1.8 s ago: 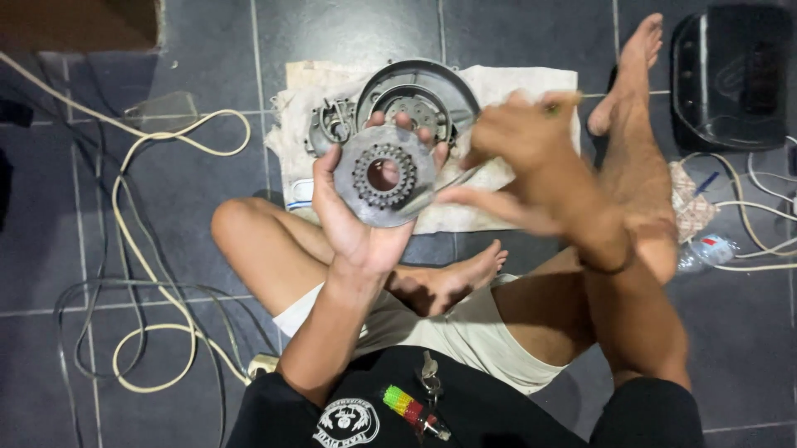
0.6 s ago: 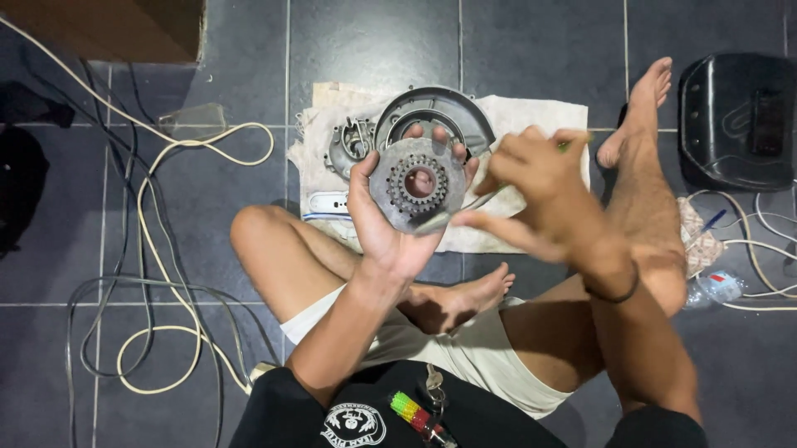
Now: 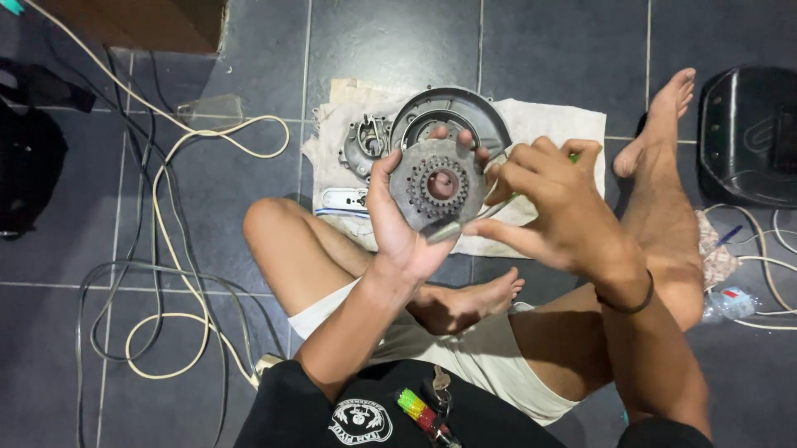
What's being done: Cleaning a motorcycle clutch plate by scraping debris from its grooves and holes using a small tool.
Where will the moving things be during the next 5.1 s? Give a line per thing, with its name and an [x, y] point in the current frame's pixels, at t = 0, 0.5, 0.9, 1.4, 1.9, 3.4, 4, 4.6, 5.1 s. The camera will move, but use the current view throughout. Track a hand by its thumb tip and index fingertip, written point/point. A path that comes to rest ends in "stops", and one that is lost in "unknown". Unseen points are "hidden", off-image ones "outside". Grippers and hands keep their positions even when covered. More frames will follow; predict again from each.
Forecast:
round metal clutch plate with gear: [437, 188] [433, 186] [440, 186] [441, 191] [433, 189] [424, 185] [421, 183] [417, 186] [409, 181]
green-handled toothbrush: [508, 202] [517, 193] [523, 189] [519, 194] [506, 196] [524, 181] [521, 178] [522, 180] [525, 159]
left hand: [398, 153]/[438, 131] [393, 152]/[432, 131] [400, 149]/[440, 130] [404, 153]/[442, 133] [395, 156]/[431, 135] [381, 152]/[418, 129] [377, 151]/[415, 125] [376, 153]/[416, 132] [359, 157]/[400, 121]
right hand: [466, 232]/[481, 184] [471, 227]/[505, 197] [486, 210]/[527, 180] [481, 230]/[514, 200] [465, 232]/[499, 202] [487, 211]/[519, 186] [484, 207]/[519, 181] [490, 210]/[529, 172] [510, 160]/[518, 159]

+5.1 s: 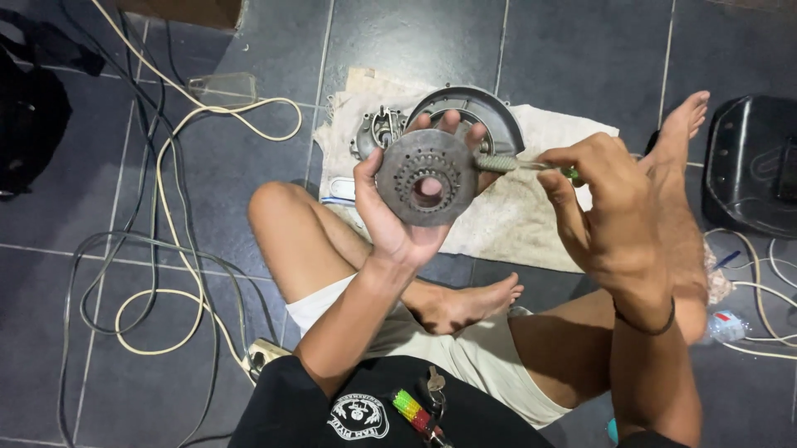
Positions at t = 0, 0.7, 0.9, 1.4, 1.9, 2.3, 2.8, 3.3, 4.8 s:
round metal clutch plate with gear: [427, 178] [432, 181] [436, 178] [481, 155] [470, 178] [466, 175] [472, 183] [473, 187] [465, 183]
green-handled toothbrush: [548, 167] [515, 177] [545, 177] [556, 169] [546, 155] [536, 175] [540, 187] [532, 189] [528, 176]
left hand: [379, 150]/[425, 116] [390, 147]/[438, 123] [394, 140]/[429, 124] [415, 146]/[446, 150] [433, 145]/[469, 134] [441, 146]/[469, 127] [441, 158]/[486, 136] [444, 161]/[473, 161] [432, 156]/[464, 152]
right hand: [534, 166]/[541, 166] [517, 191]/[513, 165] [502, 205]/[523, 180] [500, 158]/[509, 151] [516, 163]/[541, 142] [530, 176]/[535, 163] [535, 184]/[545, 179] [532, 191]/[542, 188] [531, 188]/[539, 179]

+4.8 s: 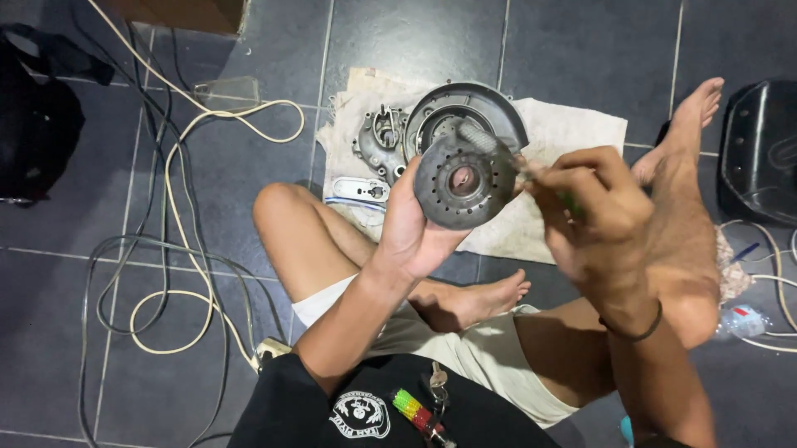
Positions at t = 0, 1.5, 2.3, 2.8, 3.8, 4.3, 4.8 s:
round metal clutch plate with gear: [466, 180] [458, 169] [443, 173] [445, 186] [440, 188] [439, 190] [452, 194]
green-handled toothbrush: [528, 172] [517, 203] [490, 255] [487, 261] [498, 261] [496, 258] [482, 256]
left hand: [432, 155]/[463, 150] [423, 140]/[478, 128] [413, 137]/[460, 128] [414, 153]/[464, 146] [415, 158]/[443, 152] [411, 158]/[452, 156] [434, 159]/[453, 160]
right hand: [532, 185]/[540, 175] [539, 225]/[526, 208] [492, 250]/[489, 256] [495, 259]/[487, 263] [499, 259]/[501, 266] [507, 259]/[502, 267] [497, 254]/[487, 258]

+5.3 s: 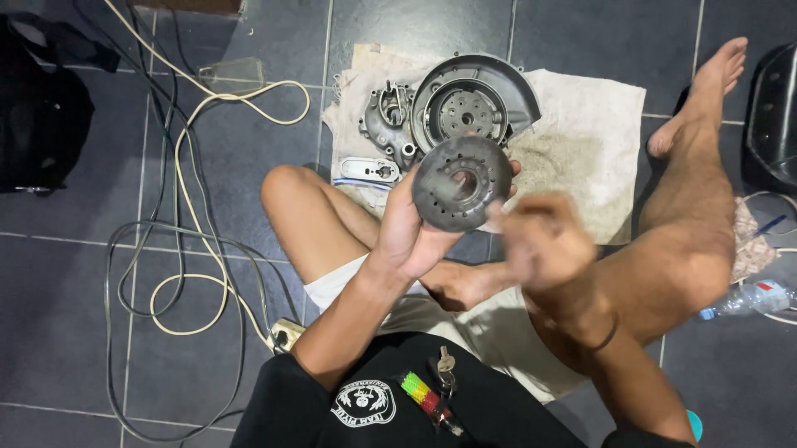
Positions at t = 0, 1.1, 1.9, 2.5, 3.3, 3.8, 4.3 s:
green-handled toothbrush: [496, 214] [502, 201] [477, 229] [522, 188] [482, 221] [473, 222] [482, 218]
left hand: [449, 145]/[473, 153] [443, 151]/[473, 148] [435, 151]/[472, 151] [443, 151]/[481, 155] [438, 145]/[472, 146] [441, 152]/[477, 154] [420, 138]/[463, 137]
right hand: [495, 222]/[499, 224] [483, 249]/[518, 216] [478, 222]/[475, 227] [526, 179]/[526, 183] [491, 214]/[477, 219] [458, 255]/[474, 215] [483, 214]/[483, 221]

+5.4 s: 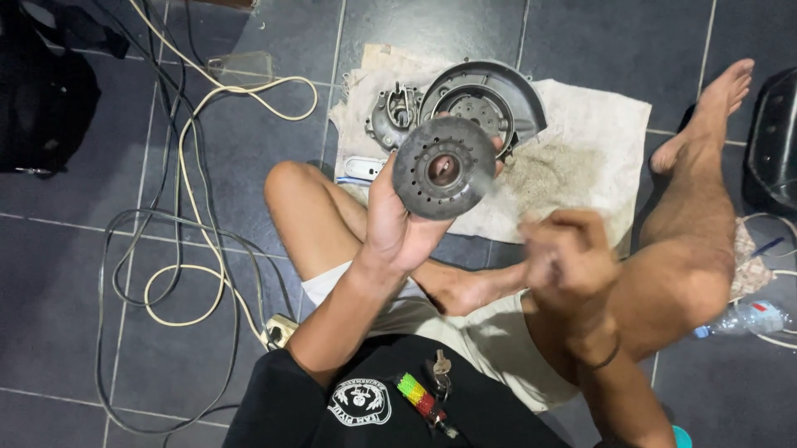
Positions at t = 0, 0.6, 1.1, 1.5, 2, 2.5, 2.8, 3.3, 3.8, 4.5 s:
round metal clutch plate with gear: [445, 168] [459, 177] [459, 179] [451, 175] [442, 165] [465, 173] [475, 178] [452, 163] stops
green-handled toothbrush: [526, 227] [507, 207] [508, 212] [510, 211] [535, 203] [582, 175] [601, 130] [541, 156] [550, 136] [576, 101]
left hand: [414, 136]/[448, 114] [426, 153]/[466, 138] [421, 154]/[463, 140] [413, 147]/[453, 133] [411, 138]/[447, 121] [432, 142]/[493, 130] [438, 151]/[491, 148] [421, 129]/[482, 113] [426, 130]/[464, 135] [419, 125]/[477, 119]
right hand: [520, 239]/[529, 225] [504, 204]/[508, 206] [504, 209]/[507, 207] [507, 207]/[509, 208] [539, 201]/[534, 201] [577, 184]/[602, 172] [605, 77]/[642, 111] [510, 131]/[546, 146] [522, 105]/[555, 127] [562, 68]/[585, 91]

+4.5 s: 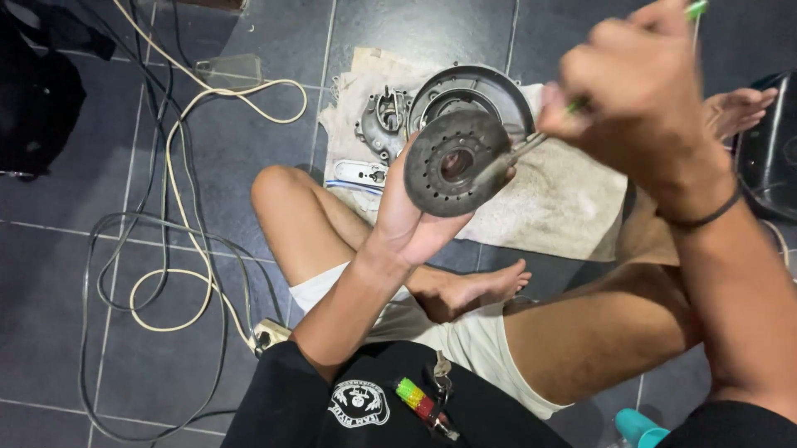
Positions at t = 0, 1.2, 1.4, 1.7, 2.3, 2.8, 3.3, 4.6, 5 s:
round metal clutch plate with gear: [457, 163] [450, 155] [451, 158] [453, 158] [446, 153] [450, 151] [454, 157] [445, 147] [458, 148]
green-handled toothbrush: [573, 108] [587, 104] [575, 113] [587, 109] [596, 98] [544, 130] [536, 151] [605, 88] [524, 152]
left hand: [422, 128]/[479, 123] [417, 125]/[464, 119] [414, 125]/[478, 119] [417, 125]/[481, 118] [409, 121]/[470, 110] [412, 120]/[464, 113] [417, 116]/[479, 107] [407, 116]/[469, 106] [420, 116]/[477, 108]
right hand: [560, 77]/[582, 98] [572, 67]/[601, 93] [561, 77]/[584, 103] [569, 76]/[601, 102] [582, 63]/[613, 105] [519, 92]/[548, 122] [511, 126]/[538, 142] [588, 62]/[621, 84] [489, 131]/[528, 143]

